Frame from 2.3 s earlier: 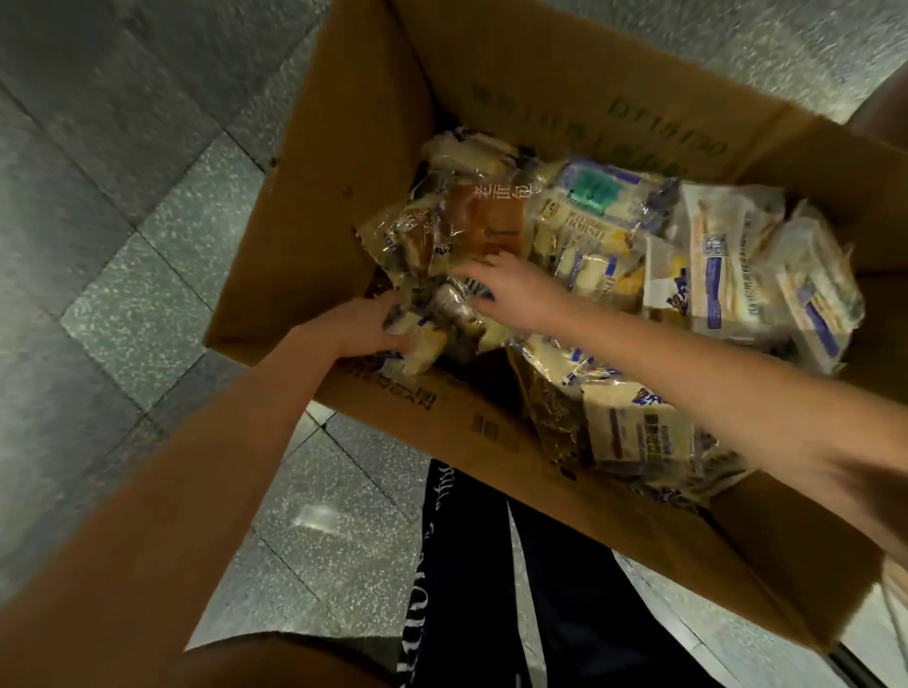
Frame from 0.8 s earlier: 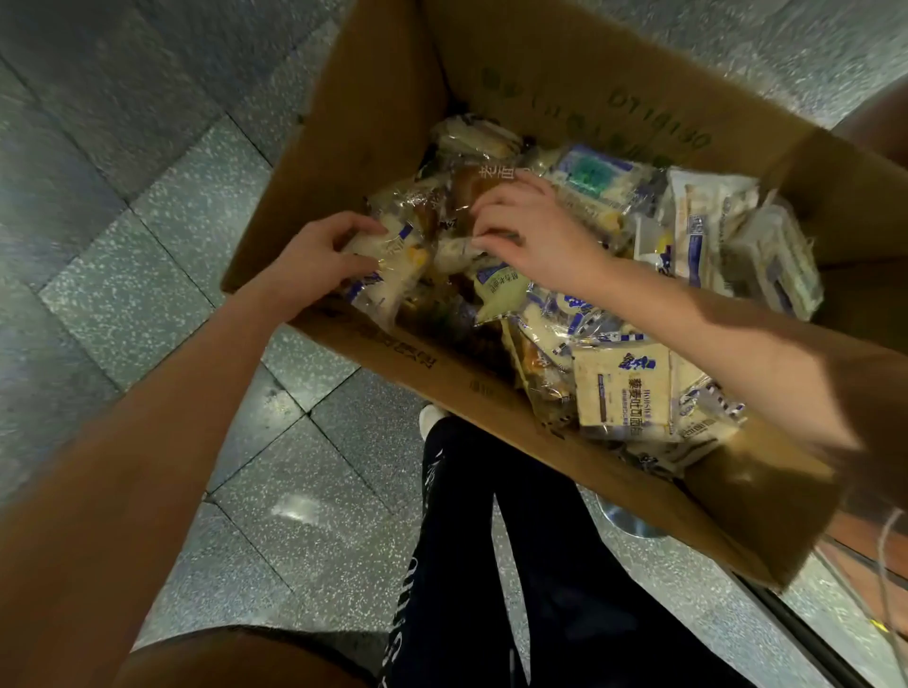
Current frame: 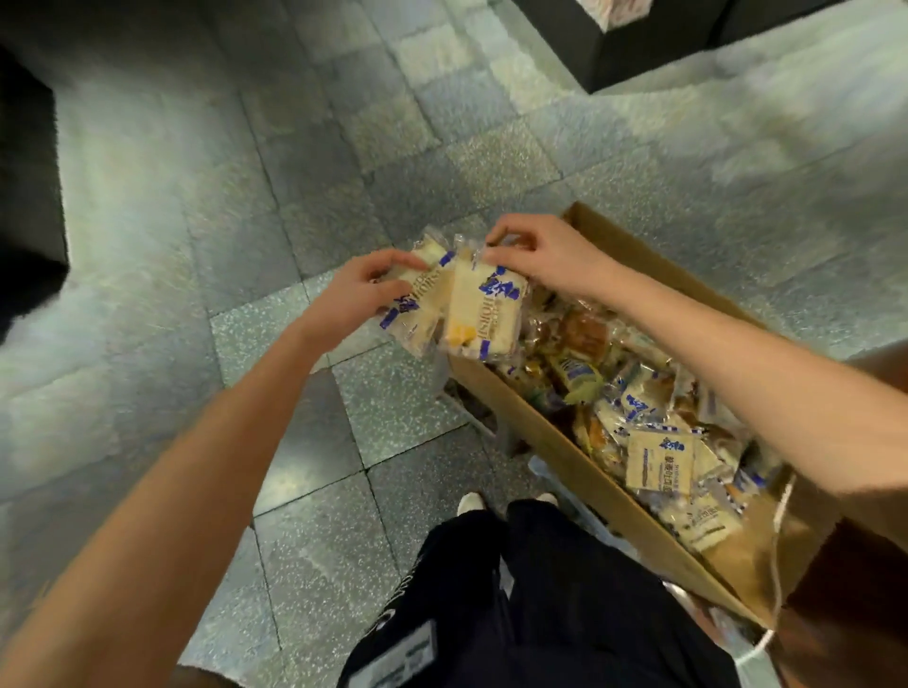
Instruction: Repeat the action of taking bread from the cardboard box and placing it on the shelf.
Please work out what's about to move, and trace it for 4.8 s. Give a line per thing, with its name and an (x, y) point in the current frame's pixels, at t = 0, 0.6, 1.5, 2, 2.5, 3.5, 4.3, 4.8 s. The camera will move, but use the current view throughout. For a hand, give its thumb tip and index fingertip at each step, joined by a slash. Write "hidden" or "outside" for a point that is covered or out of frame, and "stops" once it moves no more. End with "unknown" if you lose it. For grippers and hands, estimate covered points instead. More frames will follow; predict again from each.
white bread packet with blue print: (418, 301) (227, 511) outside hidden outside hidden hidden hidden
white bread packet with blue print: (482, 305) (301, 441) outside outside outside hidden hidden hidden
left hand: (407, 289)/(426, 271) (195, 445)/(204, 453) outside unknown
right hand: (478, 255)/(480, 254) (208, 425)/(198, 418) outside unknown

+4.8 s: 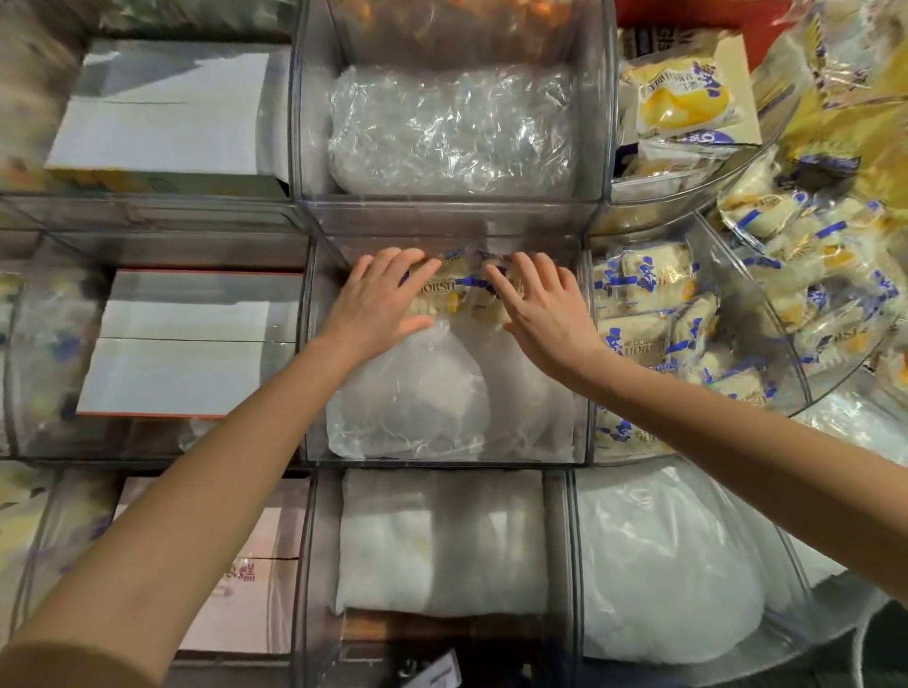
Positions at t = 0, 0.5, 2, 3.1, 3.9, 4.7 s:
left hand: (425, 322)/(428, 260) (410, 301)/(416, 248) outside outside outside outside
right hand: (517, 322)/(500, 263) (518, 319)/(511, 260) outside outside outside outside

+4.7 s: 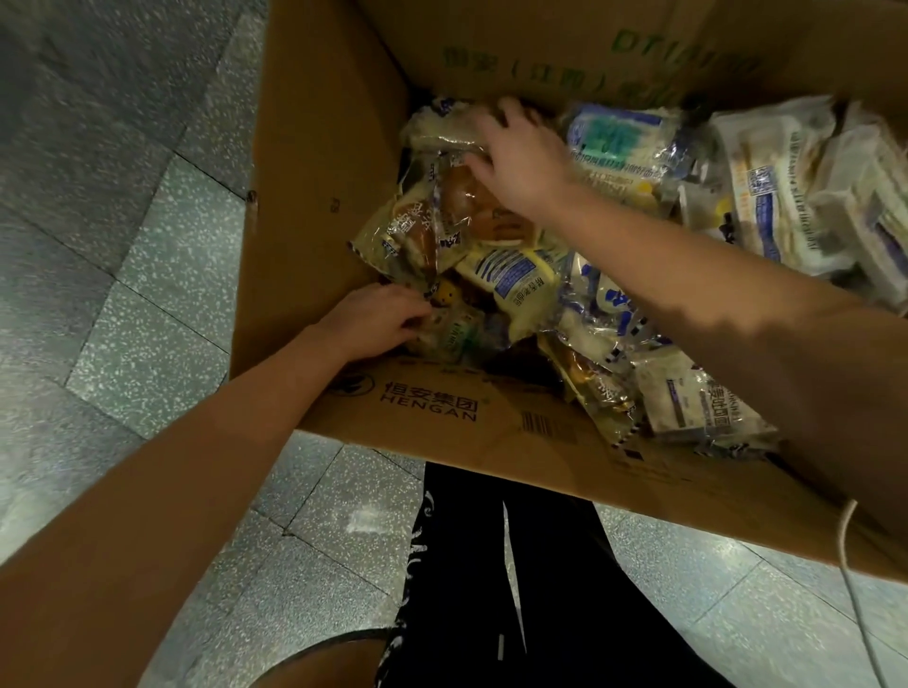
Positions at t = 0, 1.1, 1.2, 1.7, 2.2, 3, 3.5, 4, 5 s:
white bread packet with blue print: (443, 329) (400, 273) (400, 283) (384, 266) (393, 267) (396, 283) (336, 334) outside outside
white bread packet with blue print: (445, 131) (489, 168) (478, 162) (453, 124) (444, 129) (468, 160) (481, 261) hidden outside
left hand: (417, 330)/(424, 325) (379, 243)/(371, 246) (371, 259)/(371, 246) (353, 237)/(365, 223) (363, 251)/(382, 245) (362, 252)/(366, 253) (301, 337)/(312, 327) outside outside
right hand: (469, 152)/(473, 108) (540, 202)/(542, 203) (530, 187)/(532, 178) (475, 121)/(486, 89) (494, 148)/(477, 120) (495, 159)/(492, 152) (510, 249)/(506, 249) unknown

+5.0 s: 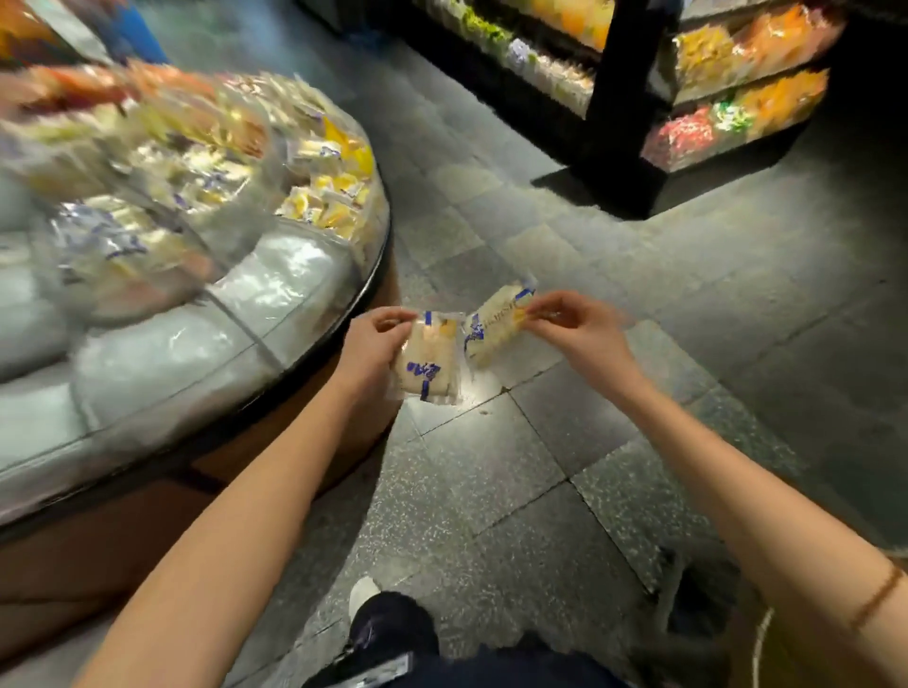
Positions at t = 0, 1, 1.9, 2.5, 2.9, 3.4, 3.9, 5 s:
white bread packet with blue print: (430, 357) outside outside outside outside outside outside hidden
white bread packet with blue print: (497, 321) outside outside outside outside outside outside hidden
left hand: (406, 329)/(415, 319) outside outside outside outside outside outside (232, 322)/(260, 293)
right hand: (518, 326)/(518, 312) outside outside outside outside outside outside (265, 352)/(303, 321)

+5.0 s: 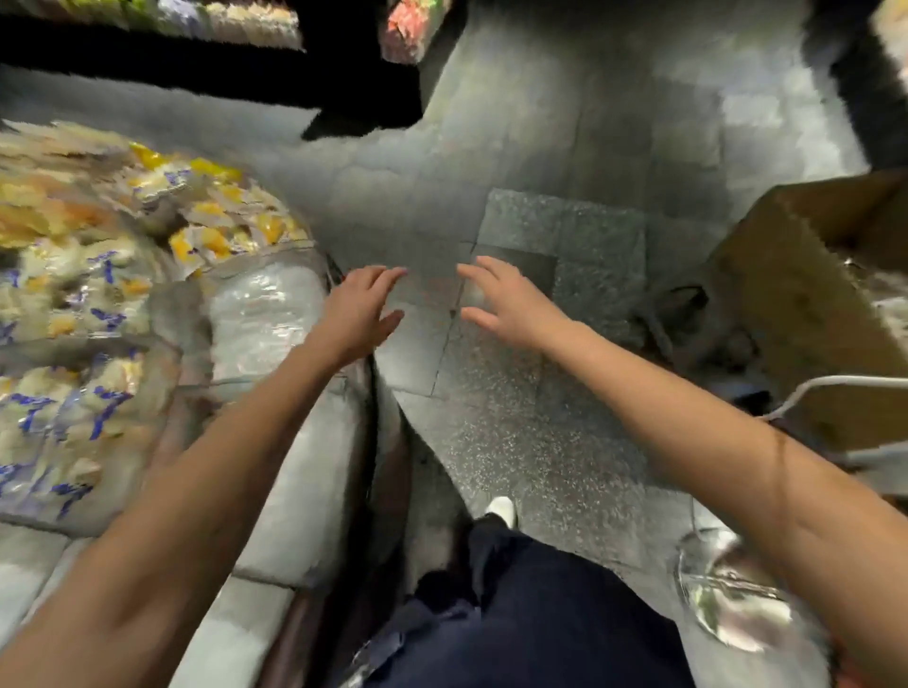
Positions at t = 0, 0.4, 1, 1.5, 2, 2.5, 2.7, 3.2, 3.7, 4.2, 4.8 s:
white bread packet with blue print: hidden hidden hidden hidden (885, 267) (885, 267) (891, 270) (862, 291) (888, 280) (879, 290) outside
left hand: (403, 317)/(405, 273) (687, 280)/(710, 243) outside outside (906, 234)/outside (901, 253)/outside (890, 262)/(906, 264) (862, 280)/(877, 281) (892, 261)/(891, 264) (880, 282)/(884, 278) outside
right hand: (470, 311)/(472, 266) (756, 307)/(774, 271) outside outside outside outside outside (906, 310)/outside outside outside outside

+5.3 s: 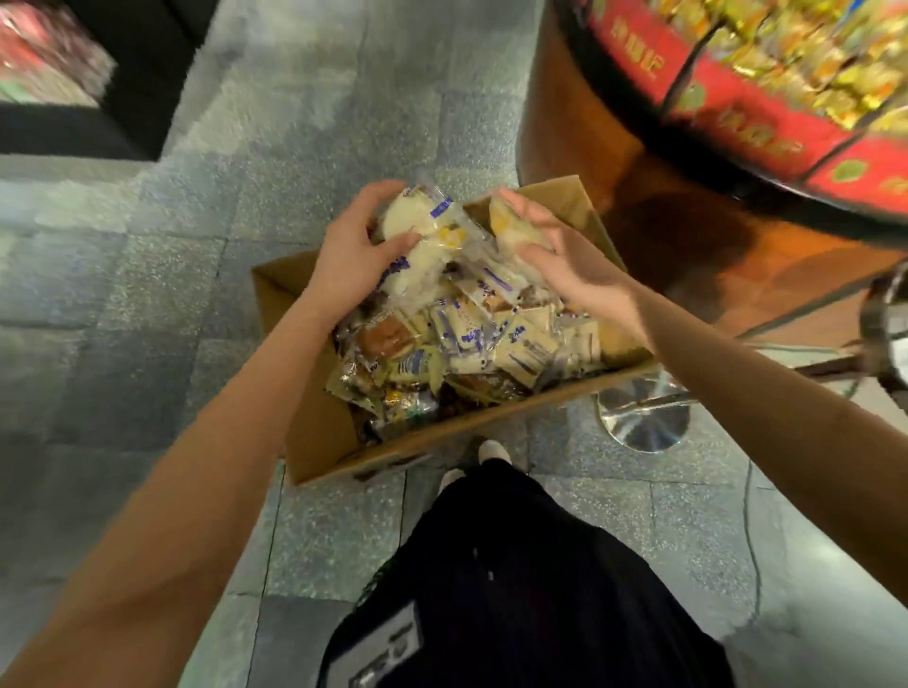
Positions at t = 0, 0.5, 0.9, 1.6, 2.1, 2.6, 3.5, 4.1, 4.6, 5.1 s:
white bread packet with blue print: (423, 238) (743, 327) outside outside hidden hidden hidden outside outside outside
white bread packet with blue and green label: (516, 234) (879, 355) outside outside hidden hidden hidden hidden hidden hidden
left hand: (422, 237)/(415, 188) (782, 340)/(832, 294) outside unknown
right hand: (520, 252)/(503, 196) (839, 422)/outside outside unknown

